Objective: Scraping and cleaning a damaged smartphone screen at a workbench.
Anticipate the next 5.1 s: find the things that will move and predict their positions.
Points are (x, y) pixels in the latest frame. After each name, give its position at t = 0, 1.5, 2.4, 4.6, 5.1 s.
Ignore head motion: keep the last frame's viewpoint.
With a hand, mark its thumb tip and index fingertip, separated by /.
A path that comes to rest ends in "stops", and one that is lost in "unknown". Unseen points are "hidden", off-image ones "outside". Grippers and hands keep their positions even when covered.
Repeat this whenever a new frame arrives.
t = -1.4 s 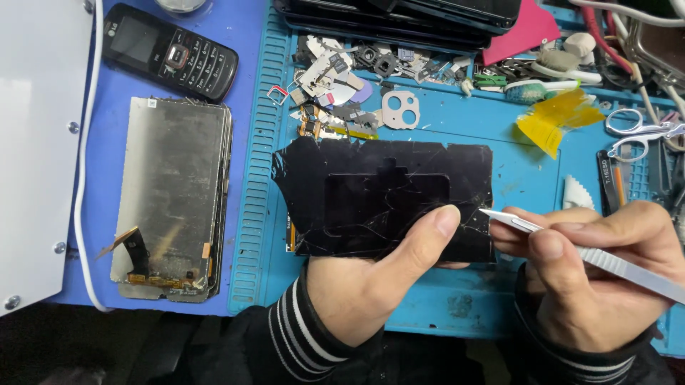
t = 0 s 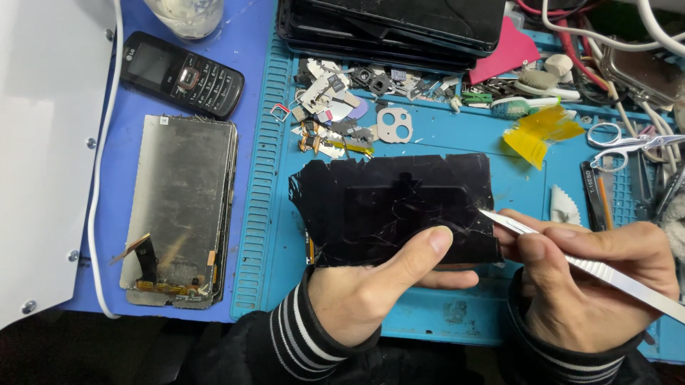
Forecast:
cracked black phone screen: (398, 210) (398, 210) (402, 219) (422, 216) (435, 206)
metal scalpel: (591, 267) (593, 279) (610, 259) (576, 281) (594, 286)
left hand: (443, 244)/(467, 207) (442, 240)/(471, 206) (457, 261)/(472, 242) (471, 265)/(487, 216) (492, 263)/(520, 204)
right hand: (534, 245)/(575, 245) (531, 240)/(563, 248) (566, 227)/(590, 237) (526, 253)/(568, 250) (537, 236)/(578, 237)

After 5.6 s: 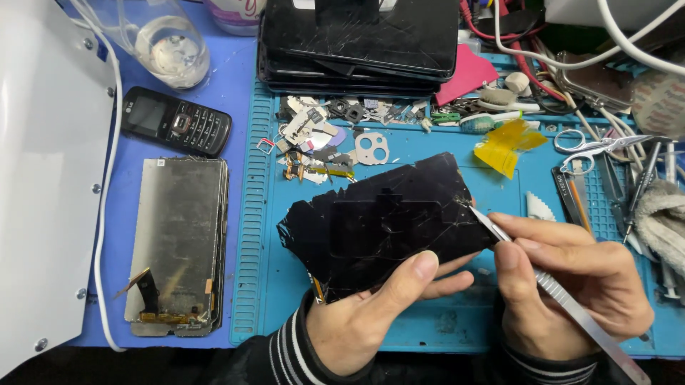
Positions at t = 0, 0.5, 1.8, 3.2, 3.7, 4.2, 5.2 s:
cracked black phone screen: (385, 227) (389, 237) (383, 223) (374, 219) (366, 221) (367, 226) (347, 218)
metal scalpel: (557, 292) (553, 289) (534, 283) (533, 276) (545, 271) (536, 276) (561, 270)
left hand: (431, 268)/(456, 221) (440, 278)/(460, 244) (420, 267)/(464, 256) (409, 263)/(450, 241) (404, 262)/(422, 215) (405, 270)/(430, 240) (382, 245)/(412, 239)
right hand: (500, 249)/(541, 251) (498, 247)/(539, 254) (489, 256)/(530, 232) (493, 260)/(536, 259) (537, 262)/(556, 256) (517, 260)/(541, 257) (543, 254)/(571, 234)

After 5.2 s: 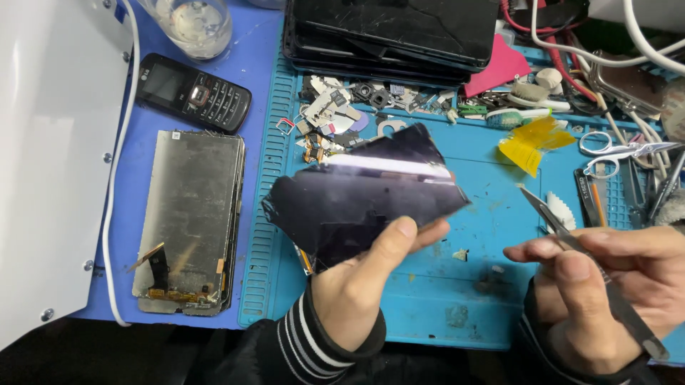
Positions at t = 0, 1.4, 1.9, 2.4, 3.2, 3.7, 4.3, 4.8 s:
cracked black phone screen: (366, 199) (406, 215) (416, 228) (421, 224) (410, 229) (415, 228) (420, 222) (418, 218)
metal scalpel: (591, 269) (632, 226) (598, 237) (592, 242) (588, 244) (587, 235) (580, 221) (599, 221)
left hand: (404, 231)/(434, 226) (437, 264)/(463, 240) (453, 270)/(456, 235) (458, 263)/(461, 229) (417, 260)/(444, 232) (456, 264)/(457, 237) (454, 243)/(455, 211) (450, 235)/(453, 207)
right hand: (573, 251)/(607, 233) (625, 220)/(644, 204) (609, 235)/(610, 221) (600, 234)/(605, 220) (594, 239)/(614, 222) (583, 223)/(583, 214) (562, 217)/(569, 210) (586, 216)/(583, 215)

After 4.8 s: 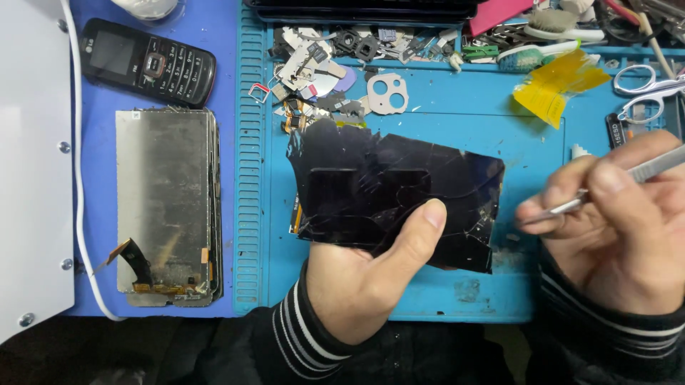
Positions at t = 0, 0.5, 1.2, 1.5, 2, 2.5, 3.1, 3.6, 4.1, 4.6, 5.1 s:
cracked black phone screen: (394, 197) (390, 197) (385, 193) (385, 195) (373, 185) (359, 178) (365, 188) (374, 195) (369, 201) (363, 203) (356, 206)
metal scalpel: (621, 182) (592, 190) (607, 183) (597, 190) (627, 188) (524, 277) (535, 282) (673, 193) (610, 229) (588, 247) (582, 251)
left hand: (433, 215)/(436, 181) (427, 211)/(428, 179) (426, 213)/(424, 168) (428, 213)/(426, 172) (414, 201)/(408, 157) (399, 193)/(388, 147) (409, 205)/(399, 154) (422, 218)/(419, 172) (413, 217)/(387, 125) (409, 216)/(361, 123) (412, 223)/(355, 130)
right hand: (604, 177)/(601, 175) (579, 185)/(589, 173) (610, 184)/(615, 164) (591, 184)/(574, 172) (641, 188)/(646, 172) (499, 260)/(513, 262) (521, 280)/(538, 285) outside (567, 211)/(579, 201) (562, 229)/(592, 212) (527, 230)/(556, 207)

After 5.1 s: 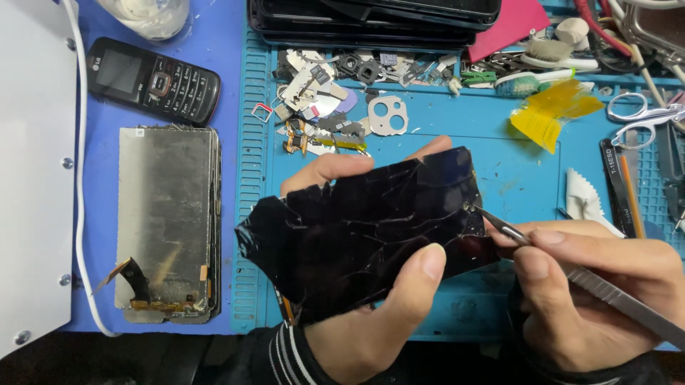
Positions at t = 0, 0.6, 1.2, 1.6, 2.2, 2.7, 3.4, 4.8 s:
cracked black phone screen: (370, 235) (369, 229) (364, 227) (365, 233) (377, 231) (381, 223) stops
metal scalpel: (586, 279) (610, 275) (575, 277) (577, 280) (578, 268) (582, 264) (608, 263) (585, 260)
left hand: (426, 254)/(371, 160) (430, 245)/(394, 156) (425, 248)/(367, 155) (423, 248)/(363, 160) (437, 254)/(378, 165) (429, 250)/(382, 154) (422, 245)/(379, 152) (429, 245)/(399, 148)
right hand: (532, 255)/(560, 234) (594, 257)/(612, 233) (561, 260)/(573, 242) (555, 258)/(571, 244) (562, 250)/(573, 243) (569, 247)/(574, 236) (599, 244)/(594, 230) (578, 248)/(582, 228)

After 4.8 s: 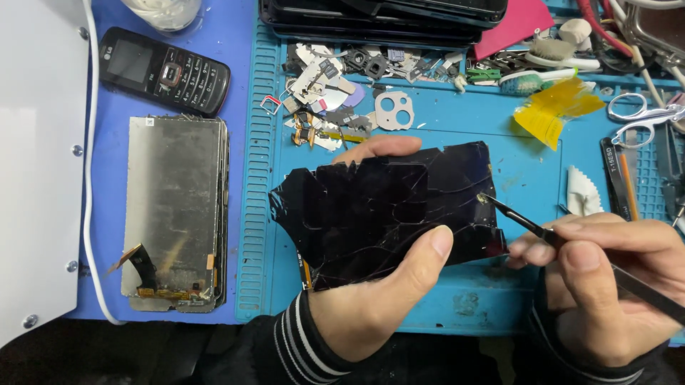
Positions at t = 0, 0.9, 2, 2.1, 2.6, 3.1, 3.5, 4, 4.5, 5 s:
metal scalpel: (586, 259) (592, 257) (598, 253) (599, 253) (589, 258) (603, 251) (598, 251) (616, 249) (594, 244) (606, 248)
left hand: (437, 238)/(409, 144) (434, 244)/(424, 151) (437, 240)/(428, 146) (435, 237)/(421, 145) (434, 239)/(423, 147) (434, 238)/(424, 147) (433, 243)/(428, 145) (429, 238)/(420, 148) (427, 238)/(421, 151) (428, 236)/(418, 144)
right hand: (579, 247)/(584, 228) (578, 244)/(567, 234) (578, 239)/(571, 229) (580, 238)/(572, 229) (569, 245)/(568, 239) (583, 235)/(579, 223) (577, 235)/(565, 226) (607, 235)/(588, 228) (582, 235)/(573, 224) (603, 240)/(588, 230)

